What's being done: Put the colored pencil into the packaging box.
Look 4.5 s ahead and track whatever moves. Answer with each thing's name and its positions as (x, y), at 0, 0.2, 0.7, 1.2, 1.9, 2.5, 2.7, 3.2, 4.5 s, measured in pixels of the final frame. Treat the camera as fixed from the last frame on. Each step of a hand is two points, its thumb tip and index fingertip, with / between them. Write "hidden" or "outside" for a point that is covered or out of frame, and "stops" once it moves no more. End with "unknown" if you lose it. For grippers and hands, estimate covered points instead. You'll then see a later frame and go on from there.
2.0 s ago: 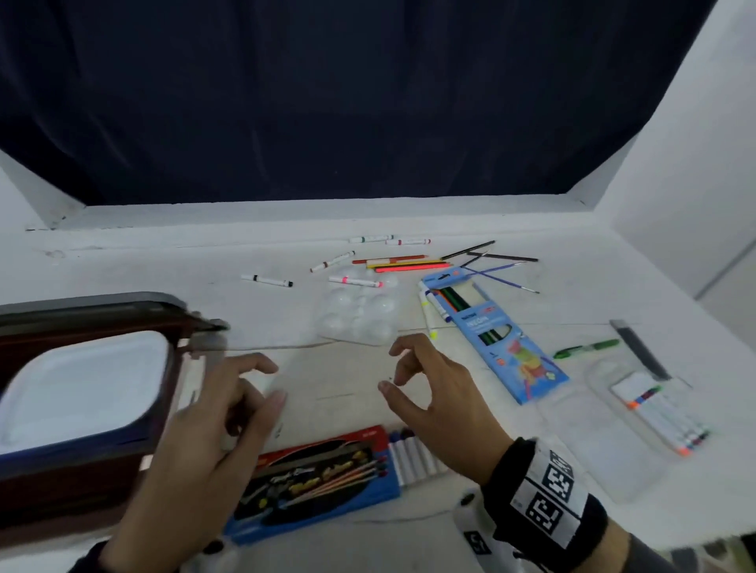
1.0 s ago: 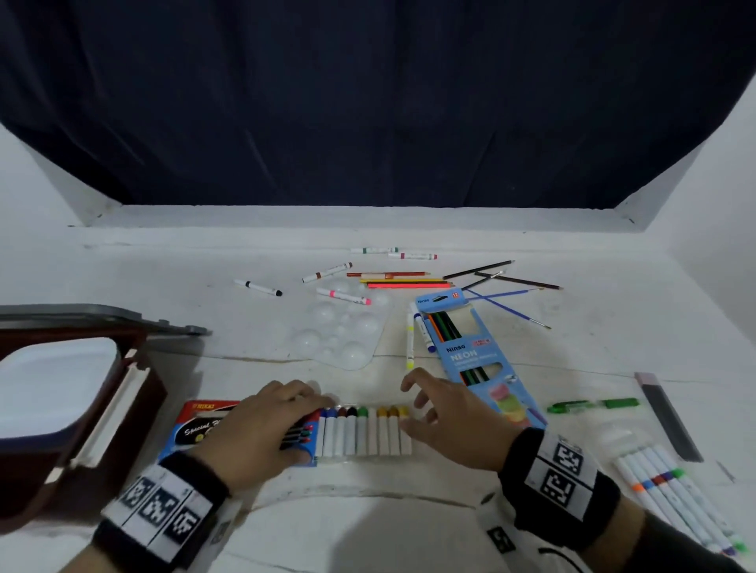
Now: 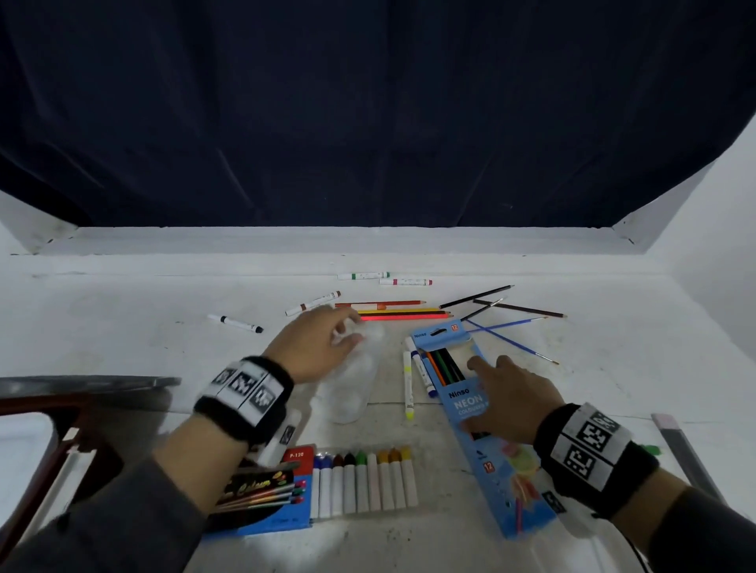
red and blue watercolour box: (250, 493) (250, 493) (250, 493) (250, 493) (250, 493) (250, 493) (250, 493) (250, 493) (230, 500)
small white paint tube: hidden hidden hidden hidden hidden (375, 280) (375, 320) (418, 475) hidden
left hand: (360, 334)/(363, 326) (365, 315)/(367, 305) (370, 307)/(374, 304) (352, 327)/(363, 329) (365, 307)/(364, 306) (369, 287)/(368, 286) (382, 322)/(386, 319) (423, 469)/(414, 467) (197, 559)/(197, 491)
right hand: (454, 426)/(468, 369) (453, 427)/(468, 369) (460, 423)/(479, 362) (460, 421)/(487, 376) (459, 421)/(487, 383) (461, 419)/(487, 380) (462, 413)/(484, 379) (436, 471)/(440, 442) (400, 477)/(413, 439)

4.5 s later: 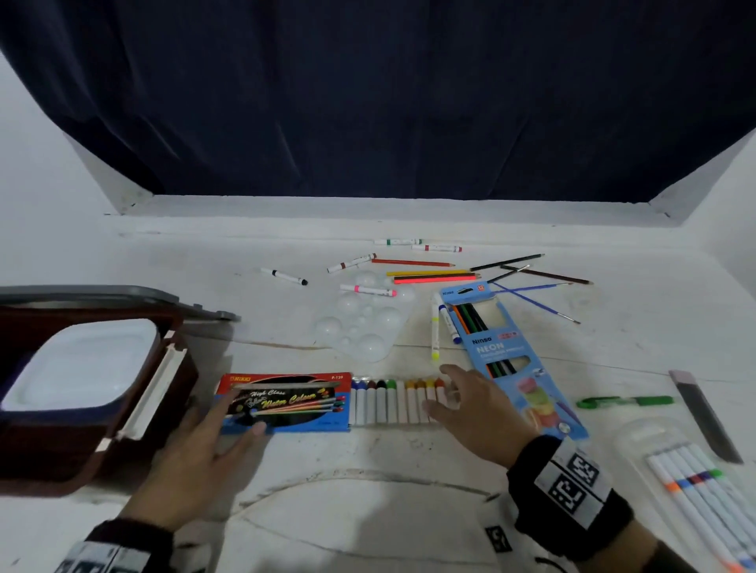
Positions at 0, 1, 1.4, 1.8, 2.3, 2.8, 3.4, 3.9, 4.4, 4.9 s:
red and blue watercolour box: (282, 403) (334, 434) (230, 378) (12, 419) (17, 459) (50, 449) (64, 452) (64, 452) (64, 452) hidden
plastic container with white lid: (83, 365) (83, 365) (83, 365) (83, 365) (83, 365) (83, 365) (79, 367) outside outside outside
dark blue plastic case: hidden (37, 388) (37, 388) (37, 388) (37, 388) (37, 388) (3, 389) (101, 405) (112, 405) (40, 446)
left hand: (261, 431)/(258, 390) (291, 446)/(299, 413) (82, 393)/(104, 342) outside outside outside outside outside/(48, 362) (13, 430)/(75, 396) outside/(8, 418)
right hand: (423, 395)/(436, 371) (363, 487)/(366, 412) (239, 463)/(248, 361) outside outside outside (75, 435)/(103, 355) outside (4, 359)/(2, 331) outside

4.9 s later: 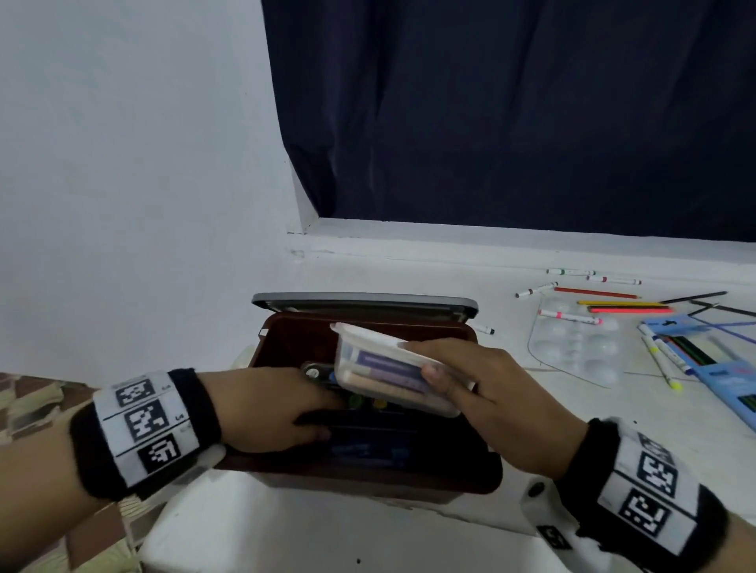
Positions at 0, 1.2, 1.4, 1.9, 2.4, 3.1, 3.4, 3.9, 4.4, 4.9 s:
blue neon coloured pencil box: (724, 376) (724, 376) (724, 376) (724, 376) (724, 376) (722, 397) (698, 400) (648, 425) (655, 469) (636, 491)
plastic container with white lid: (399, 371) (321, 402) (305, 398) (309, 399) (433, 408) hidden hidden hidden hidden hidden
dark blue plastic case: (369, 443) (393, 446) stops
left hand: (333, 432)/(358, 414) (281, 392)/(291, 372) (286, 399)/(300, 384) (324, 411)/(344, 396) (594, 403)/(593, 391) outside outside outside outside outside
right hand: (429, 361)/(399, 345) (367, 386)/(359, 350) (355, 395)/(367, 348) (416, 392)/(419, 389) (698, 419)/(694, 412) outside outside outside outside outside/(754, 463)

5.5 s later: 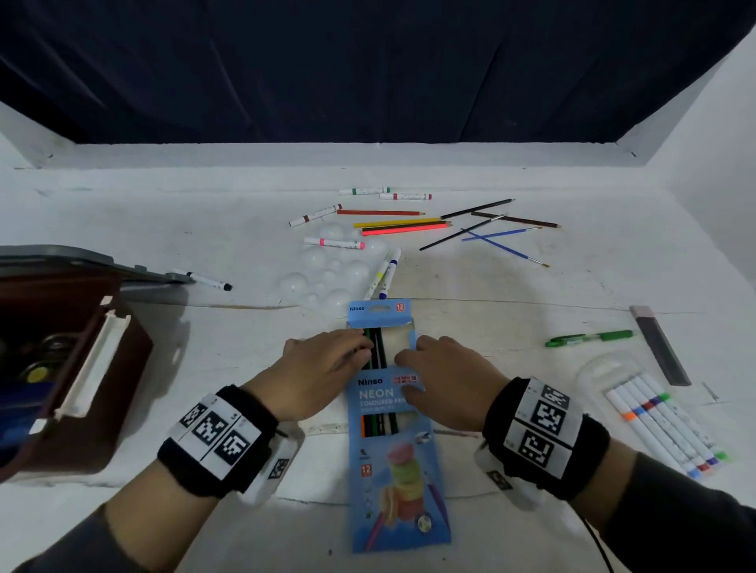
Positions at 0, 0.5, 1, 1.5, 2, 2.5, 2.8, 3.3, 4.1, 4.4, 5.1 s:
blue neon coloured pencil box: (391, 413) (392, 423) (384, 414) (380, 391) (380, 391) (380, 391) (380, 391) (380, 391) (380, 391) (380, 391) (387, 410)
yellow coloured pencil: (398, 222) (398, 222) (398, 222) (398, 222) (394, 233) (399, 155) (331, 212) (345, 313) (380, 310) (377, 343) (379, 363)
neon pink coloured pencil: (406, 229) (406, 229) (406, 229) (406, 229) (396, 241) (434, 187) (454, 243) (444, 313) (399, 313) (392, 327) (390, 342)
black paintbrush: (461, 233) (461, 233) (461, 233) (461, 233) (461, 233) (478, 286) (572, 318) stops
blue paintbrush: (497, 234) (497, 234) (497, 234) (497, 234) (497, 234) (537, 233) (605, 309) stops
left hand: (367, 346)/(372, 356) (359, 328)/(371, 307) (355, 302)/(373, 297) (369, 231)/(374, 226) (367, 217)/(378, 225) (363, 183)/(373, 184) (353, 252)/(348, 242) (363, 334)/(370, 336) (391, 323)/(368, 325) (389, 345)/(378, 284) (363, 366)/(374, 336)
right hand: (405, 382)/(414, 382) (390, 373)/(376, 355) (411, 296)/(405, 298) (425, 238)/(419, 221) (430, 232)/(422, 229) (457, 201)/(457, 205) (467, 247)/(473, 247) (459, 310)/(469, 297) (401, 284)/(406, 278) (392, 301)/(391, 291) (377, 329)/(376, 316)

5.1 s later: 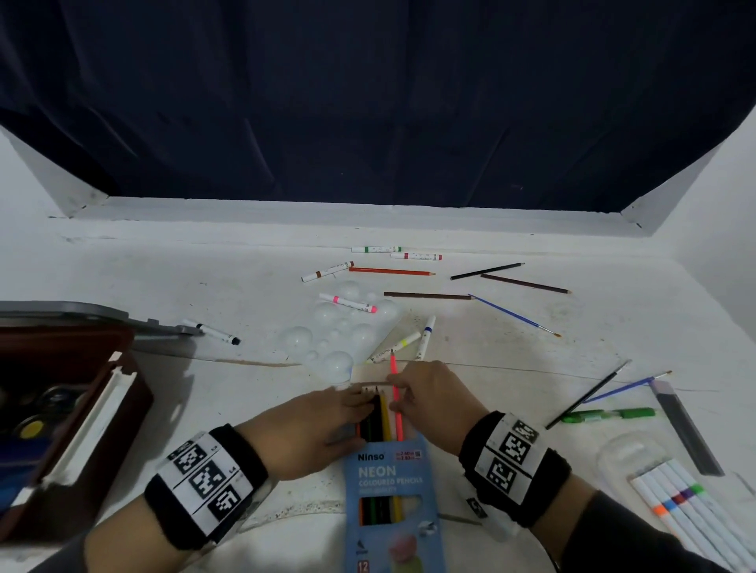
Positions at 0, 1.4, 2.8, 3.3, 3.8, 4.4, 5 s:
blue neon coloured pencil box: (391, 484) (388, 448) (388, 448) (388, 448) (388, 448) (388, 448) (384, 466)
neon pink coloured pencil: (397, 408) (387, 427) stops
red coloured pencil: (391, 272) (391, 272) (372, 334) (386, 370) (394, 370) (392, 402) (392, 423)
dark brown coloured pencil: (428, 295) (428, 296) (454, 349) (421, 380) (415, 380) (412, 380) (400, 401)
left hand: (369, 438)/(382, 404) (389, 281)/(393, 266) (379, 341)/(372, 316) (392, 370)/(384, 352) (407, 373)/(388, 362) (401, 414)/(389, 370) (381, 417)/(397, 397)
right hand: (385, 397)/(385, 381) (457, 298)/(453, 284) (489, 305)/(472, 312) (428, 345)/(427, 341) (415, 354)/(419, 345) (409, 357)/(412, 337) (393, 394)/(397, 391)

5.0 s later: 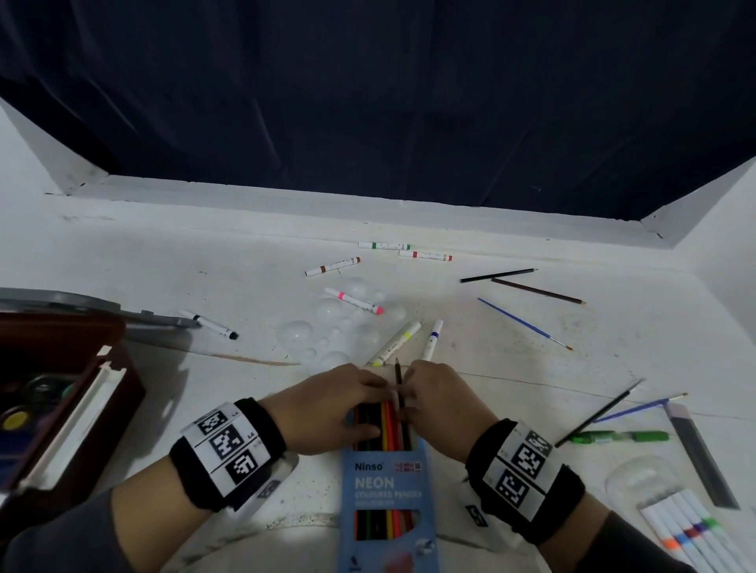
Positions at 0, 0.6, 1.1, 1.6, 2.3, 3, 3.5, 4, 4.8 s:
blue neon coloured pencil box: (386, 490) (390, 470) hidden hidden (387, 480) (387, 480) (387, 480) (387, 480) (390, 486)
dark brown coloured pencil: (403, 410) (399, 431) hidden hidden hidden hidden hidden hidden hidden
black coloured pencil: (497, 275) (497, 275) (499, 271) (499, 277) (442, 231) (375, 371) (399, 377) (406, 407) (406, 427)
brown coloured pencil: (537, 291) (537, 291) (529, 284) (531, 296) (512, 286) (446, 373) (417, 378) (412, 384) (413, 427)
left hand: (383, 427)/(400, 406) (392, 381)/(400, 376) (473, 282)/(482, 263) (471, 280)/(467, 280) (446, 253)/(449, 235) (390, 383)/(382, 379) (413, 399)/(391, 386) (417, 431)/(412, 362) (381, 438)/(397, 393)
right hand: (396, 402)/(400, 399) (432, 379)/(427, 385) (554, 300)/(552, 283) (576, 303)/(566, 305) (547, 285)/(550, 295) (464, 338)/(454, 340) (414, 353)/(412, 334) (411, 374)/(409, 347) (422, 416)/(406, 407)

